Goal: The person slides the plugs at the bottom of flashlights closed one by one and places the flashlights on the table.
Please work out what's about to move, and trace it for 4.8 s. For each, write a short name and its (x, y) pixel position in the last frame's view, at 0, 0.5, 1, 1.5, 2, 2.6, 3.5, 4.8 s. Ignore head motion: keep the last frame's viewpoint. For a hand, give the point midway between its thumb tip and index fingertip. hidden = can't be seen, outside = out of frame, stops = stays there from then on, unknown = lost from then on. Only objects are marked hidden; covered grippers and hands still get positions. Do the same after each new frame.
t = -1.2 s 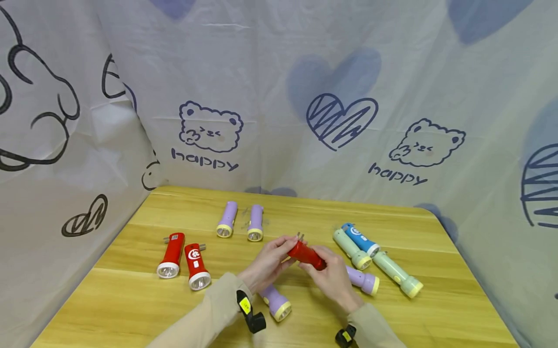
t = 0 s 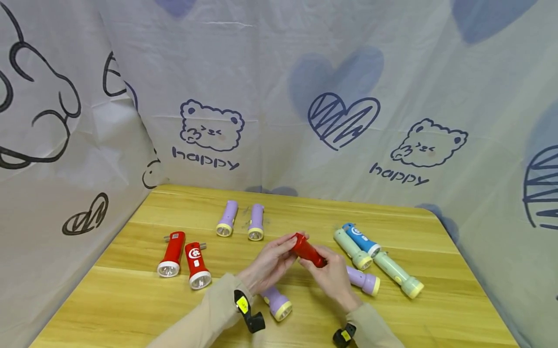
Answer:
plain red flashlight: (309, 251) (308, 252) (309, 257) (309, 258) (310, 256) (305, 263) (304, 232) (289, 222)
left hand: (297, 232) (297, 234) (298, 238) (299, 240) (300, 237) (297, 237) (269, 235) (250, 250)
right hand: (299, 251) (298, 252) (300, 258) (299, 258) (300, 256) (296, 265) (296, 233) (285, 226)

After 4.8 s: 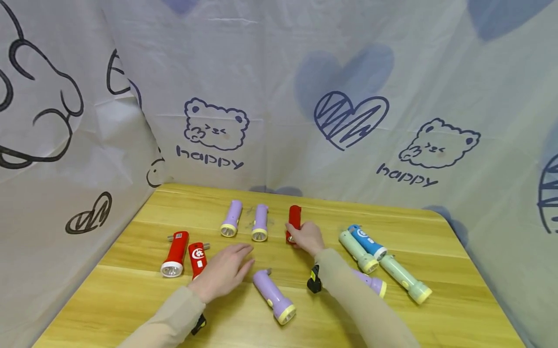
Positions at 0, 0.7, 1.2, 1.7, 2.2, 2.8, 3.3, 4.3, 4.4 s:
left hand: (253, 251) (257, 250) (255, 251) (256, 249) (268, 241) (291, 241) (305, 245) stops
right hand: (289, 227) (291, 231) (289, 229) (290, 230) (303, 223) (347, 236) (354, 242) (350, 248) (351, 249)

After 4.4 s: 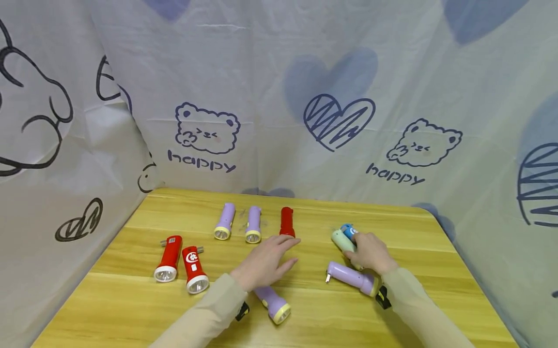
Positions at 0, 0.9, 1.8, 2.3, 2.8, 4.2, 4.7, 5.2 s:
pale green flashlight with yellow rim: (346, 246) (355, 248) (354, 249) (350, 241) (336, 239) (311, 257) stops
blue flashlight with white rim: (350, 232) (363, 233) (371, 239) stops
left hand: (296, 245) (296, 246) (295, 245) (294, 244) (294, 236) (297, 233) (299, 236) (299, 238)
right hand: (343, 247) (351, 249) (348, 250) (343, 239) (329, 234) (305, 255) stops

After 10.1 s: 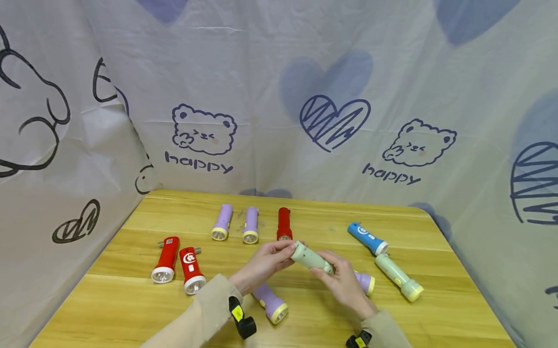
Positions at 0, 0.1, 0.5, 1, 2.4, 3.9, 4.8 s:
pale green flashlight with yellow rim: (312, 259) (312, 259) (311, 256) (308, 257) (302, 270) (322, 221) (313, 227)
left hand: (297, 242) (297, 241) (298, 238) (292, 239) (285, 241) stops
right hand: (307, 256) (307, 256) (305, 254) (302, 255) (300, 271) (318, 219) (310, 226)

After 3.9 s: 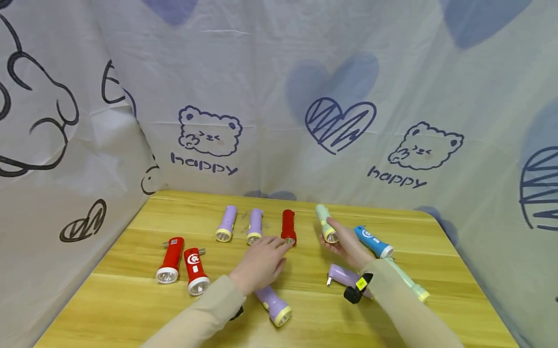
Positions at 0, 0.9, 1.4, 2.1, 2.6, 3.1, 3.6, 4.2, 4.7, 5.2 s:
pale green flashlight with yellow rim: (326, 223) (318, 229) stops
left hand: (288, 247) (288, 246) (289, 246) (290, 247) (290, 248) (290, 248) (293, 249) (304, 251) stops
right hand: (322, 221) (314, 228) (313, 229) (311, 230) (312, 232) (314, 231) (328, 222) (351, 243) (359, 243) (356, 244)

